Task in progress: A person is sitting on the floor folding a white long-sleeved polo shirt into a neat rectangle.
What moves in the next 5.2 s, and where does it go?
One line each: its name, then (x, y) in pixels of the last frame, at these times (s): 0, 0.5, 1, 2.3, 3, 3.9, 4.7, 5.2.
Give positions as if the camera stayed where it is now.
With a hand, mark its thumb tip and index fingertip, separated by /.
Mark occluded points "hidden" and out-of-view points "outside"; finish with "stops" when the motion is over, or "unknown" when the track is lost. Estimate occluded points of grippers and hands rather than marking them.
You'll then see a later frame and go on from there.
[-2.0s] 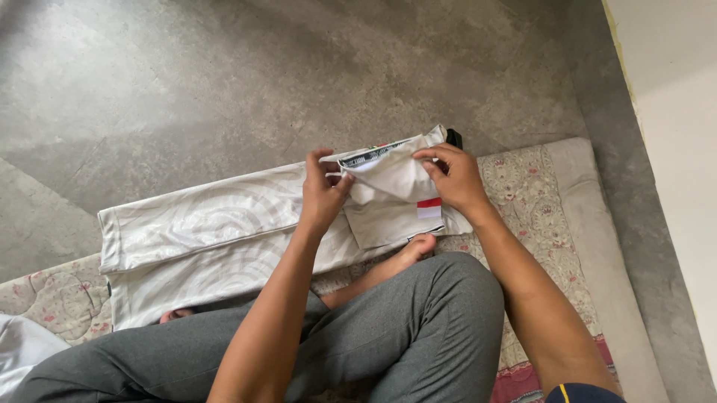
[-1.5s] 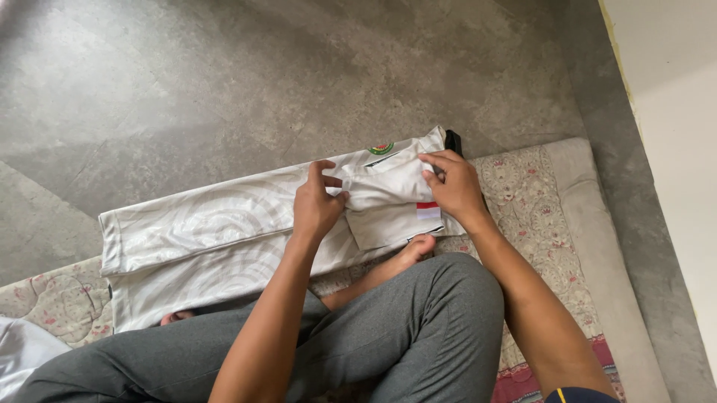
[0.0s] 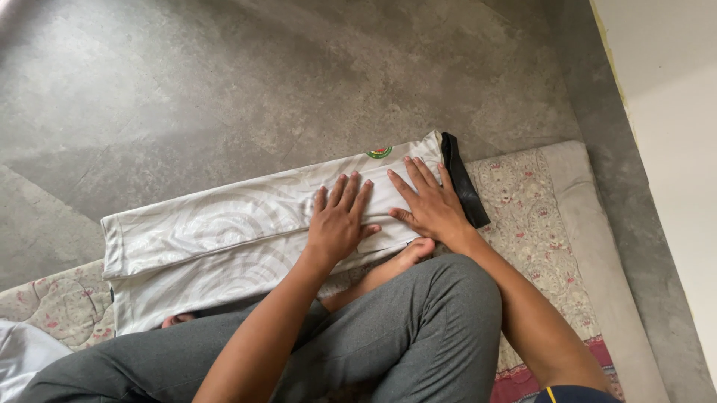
white patterned polo shirt with black collar: (289, 235) (291, 234) (297, 234) (276, 239) (264, 231) (291, 228) (294, 228) (298, 228)
left hand: (380, 227)/(369, 182) (373, 229)/(359, 186) (259, 183)/(242, 173) (107, 246)/(95, 244) (101, 250)/(81, 231) (159, 213)/(152, 217) (132, 213)/(110, 208) (158, 236)/(124, 211)
right hand: (389, 211)/(390, 173) (397, 189)/(409, 157) (428, 137)/(432, 136) (232, 219)/(217, 205) (102, 337)/(119, 316) (150, 292)/(162, 300) (178, 306)/(176, 298) (182, 301)/(179, 300)

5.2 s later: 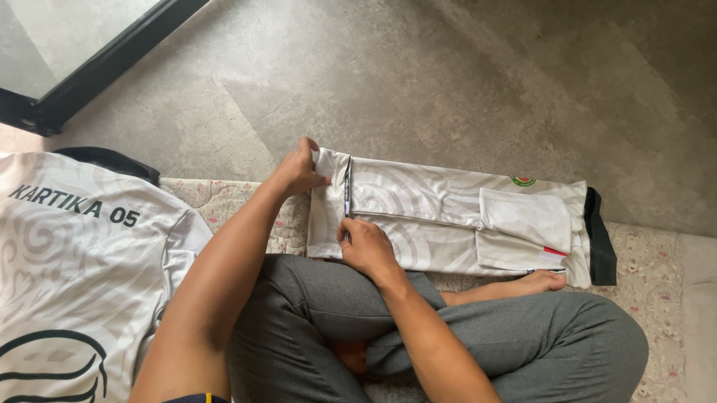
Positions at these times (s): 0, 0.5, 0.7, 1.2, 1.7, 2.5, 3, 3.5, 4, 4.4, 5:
white patterned polo shirt with black collar: (462, 222) (459, 218) (459, 217) (460, 218) (473, 222) (488, 232) (489, 229) (484, 229) (476, 226) (486, 229) (491, 232)
left hand: (331, 182)/(313, 151) (336, 166)/(333, 153) (334, 162)/(335, 154) (331, 159)/(336, 150) (373, 159)/(377, 150) (409, 173)/(413, 164) (400, 173)/(403, 161) (386, 172)/(389, 145) (348, 182)/(332, 167) (382, 173)/(382, 149) (408, 173)/(408, 169)
right hand: (344, 244)/(343, 242) (345, 244)/(353, 220) (344, 244)/(356, 225) (345, 243)/(351, 239) (390, 247)/(395, 243) (421, 255)/(428, 257) (416, 253)/(421, 255) (407, 254)/(414, 253) (337, 254)/(340, 233) (408, 247)/(423, 238) (412, 251)/(420, 250)

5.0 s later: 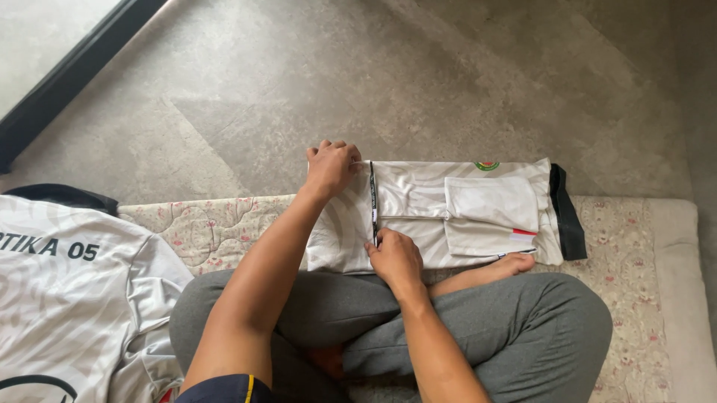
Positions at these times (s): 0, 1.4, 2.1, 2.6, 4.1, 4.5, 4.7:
white patterned polo shirt with black collar: (443, 215) (428, 212) (340, 195) (383, 200) (412, 186) (420, 123) (423, 121)
left hand: (355, 169)/(354, 164) (293, 178)/(312, 180) (202, 150)/(217, 153) (399, 141)/(404, 133) (449, 129)/(450, 120) (484, 98)/(495, 54) (481, 111)/(487, 79)
right hand: (367, 246)/(377, 244) (291, 246)/(303, 240) (233, 230)/(243, 198) (425, 212)/(427, 198) (462, 204)/(476, 186) (484, 169)/(502, 149) (484, 169)/(493, 175)

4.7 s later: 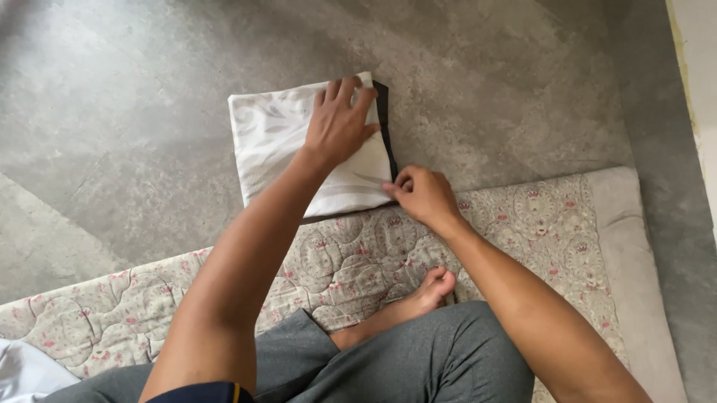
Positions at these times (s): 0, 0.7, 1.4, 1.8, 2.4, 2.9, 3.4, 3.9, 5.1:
left hand: (374, 126)/(370, 91) (372, 105)/(376, 103) (369, 164)/(367, 125) (387, 138)/(381, 104) (384, 138)/(366, 88) (261, 185)/(234, 157) (245, 157)/(246, 161) (253, 159)/(247, 163) (308, 174)/(281, 131)
right hand: (387, 189)/(399, 192) (393, 181)/(397, 183) (375, 202)/(376, 175) (376, 200)/(383, 188) (372, 199)/(380, 190) (376, 203)/(384, 189) (378, 162)/(382, 148) (369, 112)/(379, 111) (316, 153)/(316, 122)

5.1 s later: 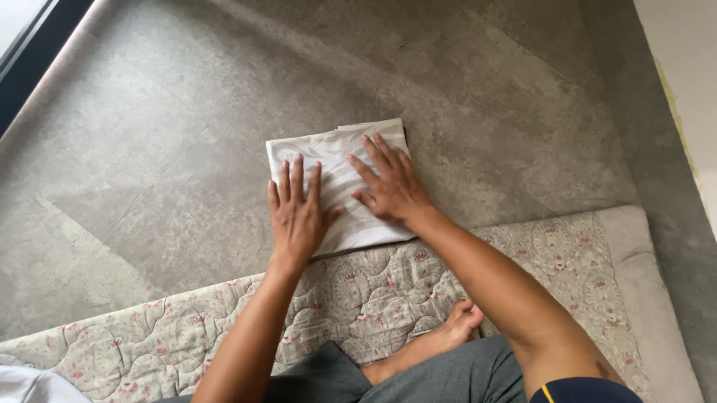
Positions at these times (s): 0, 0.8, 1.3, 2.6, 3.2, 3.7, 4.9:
white patterned polo shirt with black collar: (339, 188) (347, 185) (319, 193) (310, 197) (303, 197) (312, 245) (324, 261)
left hand: (340, 207)/(316, 163) (347, 205)/(322, 165) (311, 222)/(288, 175) (311, 222)/(311, 239) (271, 196)/(278, 195) (240, 219)/(249, 207) (280, 228)/(261, 230)
right hand: (351, 187)/(352, 155) (366, 172)/(370, 138) (384, 195)/(394, 179) (402, 212)/(376, 184) (378, 210)/(381, 187) (377, 199)/(374, 190) (363, 217)/(374, 217)

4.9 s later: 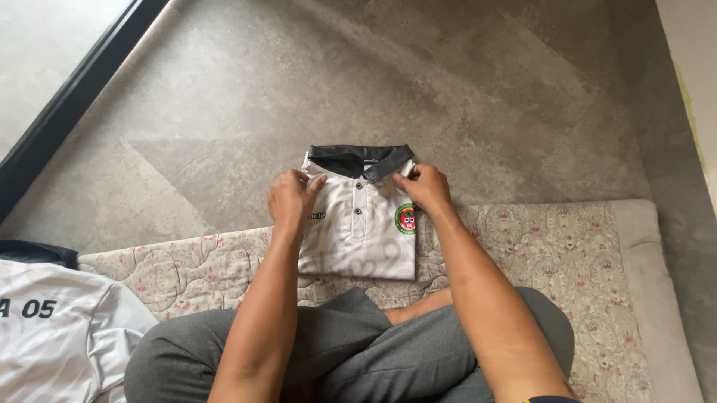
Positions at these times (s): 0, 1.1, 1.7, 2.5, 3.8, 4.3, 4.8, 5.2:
white patterned polo shirt with black collar: (358, 215) (354, 210) (357, 215) (357, 213) (589, 220) outside outside outside
left hand: (323, 180)/(305, 184) (345, 201)/(314, 170) (343, 178)/(341, 144) (327, 173)/(316, 174) (540, 197)/(537, 176) outside outside outside
right hand: (396, 178)/(405, 181) (364, 199)/(368, 169) (364, 190)/(363, 177) (393, 163)/(417, 150) (662, 250)/(688, 231) outside outside outside

